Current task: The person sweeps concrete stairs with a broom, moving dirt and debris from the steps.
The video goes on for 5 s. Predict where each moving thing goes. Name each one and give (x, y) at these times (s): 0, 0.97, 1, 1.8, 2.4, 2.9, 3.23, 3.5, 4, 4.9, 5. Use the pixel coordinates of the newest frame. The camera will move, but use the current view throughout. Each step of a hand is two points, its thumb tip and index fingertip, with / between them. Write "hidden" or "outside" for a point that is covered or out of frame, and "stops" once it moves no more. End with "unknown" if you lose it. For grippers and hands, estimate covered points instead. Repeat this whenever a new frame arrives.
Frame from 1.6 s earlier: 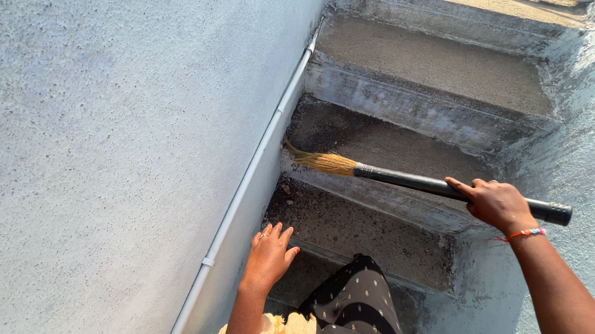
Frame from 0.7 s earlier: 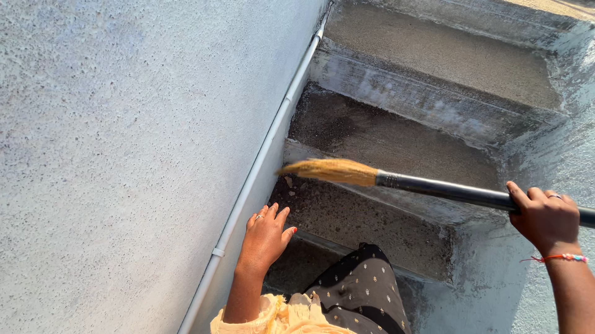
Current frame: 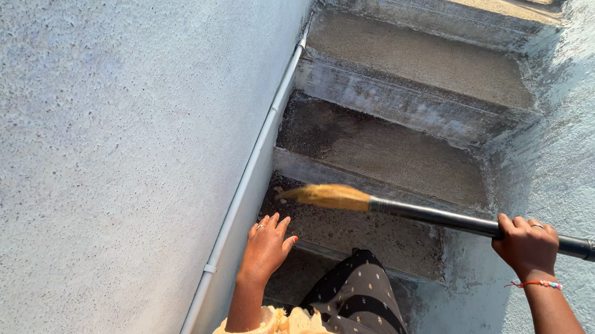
grass broom with black handle: (437, 217) (401, 236) (398, 240) (417, 269) (439, 253) (359, 253) (480, 262) (418, 252) (400, 238) (431, 208) (432, 200)
left hand: (295, 239)/(286, 218) (288, 243)/(279, 222) (287, 244)/(279, 223) (301, 255)/(295, 234) (309, 258)/(295, 236) (303, 261)/(290, 237) (297, 255)/(285, 234) (314, 246)/(300, 225) (332, 262)/(319, 231) (344, 255)/(331, 235) (346, 256)/(333, 236)
right hand: (502, 232)/(501, 222) (425, 287)/(438, 275) (419, 293)/(433, 280) (393, 322)/(397, 323) (427, 313)/(440, 293) (392, 326)/(386, 294) (450, 296)/(477, 287) (436, 326)/(437, 293) (403, 297)/(415, 269) (467, 265)/(465, 232) (453, 248)/(458, 221)

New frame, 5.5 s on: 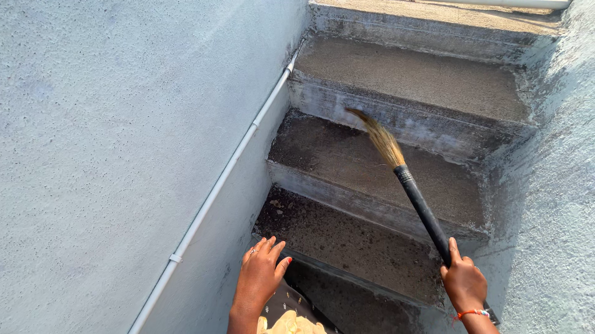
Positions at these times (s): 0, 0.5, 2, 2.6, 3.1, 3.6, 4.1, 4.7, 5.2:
grass broom with black handle: (423, 210) (436, 203) (388, 219) (381, 241) (409, 239) (388, 226) (401, 216) (363, 195) (369, 162)
left hand: (290, 260)/(282, 241) (288, 268)/(279, 250) (300, 268)/(293, 242) (302, 260)/(292, 228) (288, 267)/(279, 237) (285, 269)/(276, 238) (258, 282)/(247, 256) (267, 270)/(256, 250) (271, 268)/(259, 248)
right hand: (445, 267)/(452, 239) (472, 251)/(466, 227) (425, 276)/(424, 247) (419, 287)/(417, 257) (425, 293)/(439, 277) (419, 278)/(426, 255) (436, 249)/(433, 224) (398, 226)/(389, 202) (392, 197)/(394, 175)

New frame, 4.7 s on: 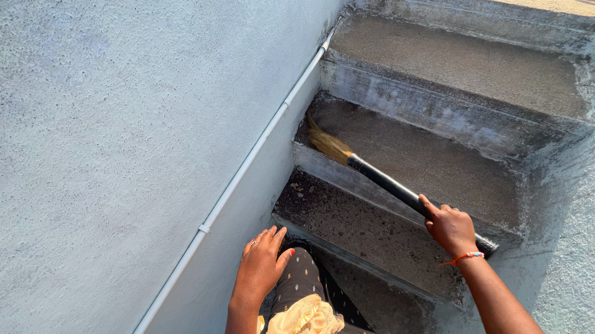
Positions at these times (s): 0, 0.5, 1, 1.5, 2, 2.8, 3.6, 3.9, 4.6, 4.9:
grass broom with black handle: (392, 186) (402, 152) (438, 173) (427, 194) (386, 190) (430, 208) (414, 233) (415, 205) (418, 223) (431, 224)
left hand: (292, 251)/(281, 229) (296, 249)/(285, 228) (287, 251)/(276, 231) (289, 246)/(280, 229) (292, 245)/(282, 227) (296, 244)/(286, 225) (303, 249)/(292, 228) (303, 249)/(292, 229) (308, 249)/(298, 227) (310, 250)/(300, 228)
right hand: (427, 221)/(420, 196) (423, 190)/(429, 168) (479, 206)/(480, 180) (472, 220)/(462, 191) (421, 219)/(418, 194) (480, 246)/(478, 220) (462, 263)/(463, 242) (442, 248)/(449, 229) (448, 264)/(456, 243) (472, 269)/(480, 249)

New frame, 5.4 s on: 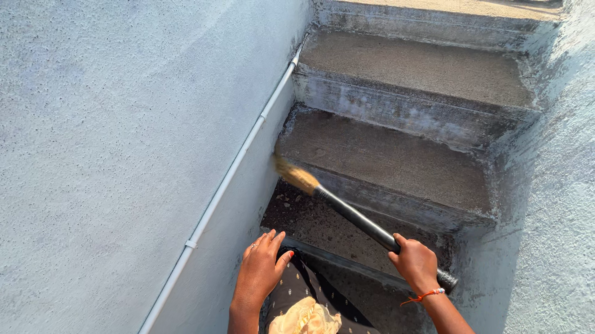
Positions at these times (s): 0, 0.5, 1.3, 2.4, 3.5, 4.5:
grass broom with black handle: (361, 221) (457, 242) (364, 205) (479, 242) (399, 183) (363, 172)
left hand: (293, 254)/(282, 234) (285, 261)/(273, 243) (309, 258)/(301, 236) (304, 256)/(294, 236) (278, 256)/(265, 239) (279, 253)/(268, 237)
right hand: (390, 254)/(395, 236) (423, 283)/(445, 286) (367, 249)/(380, 223) (452, 292)/(482, 280) (445, 227)/(435, 194) (404, 205)/(392, 180)

